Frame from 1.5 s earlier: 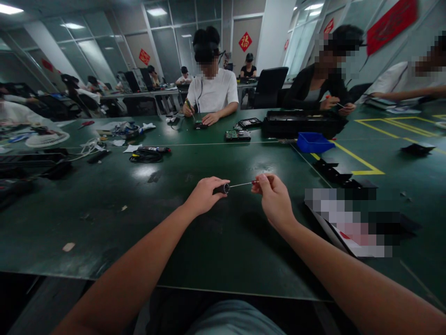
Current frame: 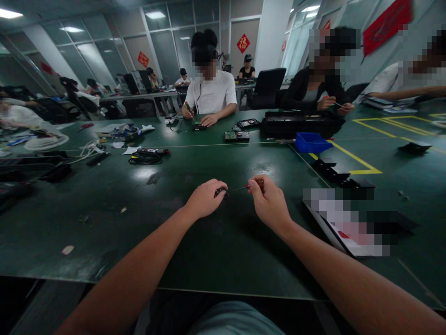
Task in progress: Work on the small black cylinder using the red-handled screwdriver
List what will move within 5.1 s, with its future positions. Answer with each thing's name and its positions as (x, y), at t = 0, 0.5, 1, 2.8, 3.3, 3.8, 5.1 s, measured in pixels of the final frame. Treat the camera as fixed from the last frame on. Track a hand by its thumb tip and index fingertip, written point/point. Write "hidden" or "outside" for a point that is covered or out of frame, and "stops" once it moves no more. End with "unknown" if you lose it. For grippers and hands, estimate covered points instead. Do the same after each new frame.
small black cylinder: (220, 192) (223, 194) (211, 186) hidden hidden (25, 205) (222, 189)
red-handled screwdriver: (249, 186) (249, 187) (273, 178) (240, 196) stops
right hand: (251, 181)/(248, 185) (250, 181)/(248, 185) (264, 178)/(270, 188) (236, 184)/(236, 195) (236, 185)/(237, 196) (237, 184)/(236, 195) (241, 180)/(241, 192)

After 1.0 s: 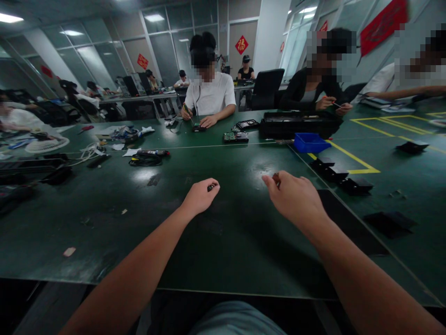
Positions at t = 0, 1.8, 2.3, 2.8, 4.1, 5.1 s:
small black cylinder: (211, 187) hidden hidden (28, 208) (222, 190) (222, 189)
red-handled screwdriver: (272, 179) (239, 197) (239, 197) (239, 196) (242, 195) (250, 182)
right hand: (263, 179)/(269, 189) (236, 185)/(236, 196) (236, 185)/(237, 196) (236, 185)/(236, 196) (240, 181)/(241, 193) (255, 175)/(251, 178)

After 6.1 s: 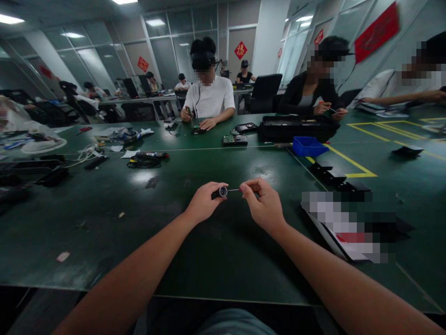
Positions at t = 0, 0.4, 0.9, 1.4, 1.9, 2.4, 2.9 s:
right hand: (242, 185)/(243, 190) (245, 185)/(240, 188) (255, 176)/(251, 182) (252, 180)/(248, 182) (246, 184)/(243, 187) (248, 182)/(246, 185) (252, 179)/(249, 180)

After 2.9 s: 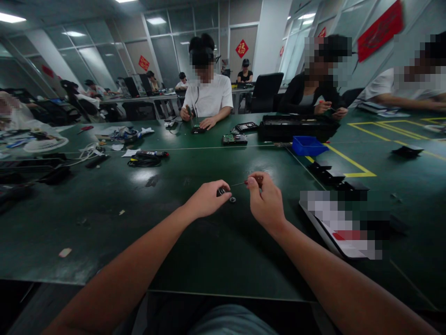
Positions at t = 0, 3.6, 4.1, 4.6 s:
right hand: (251, 178)/(248, 179) (245, 181)/(242, 184) stops

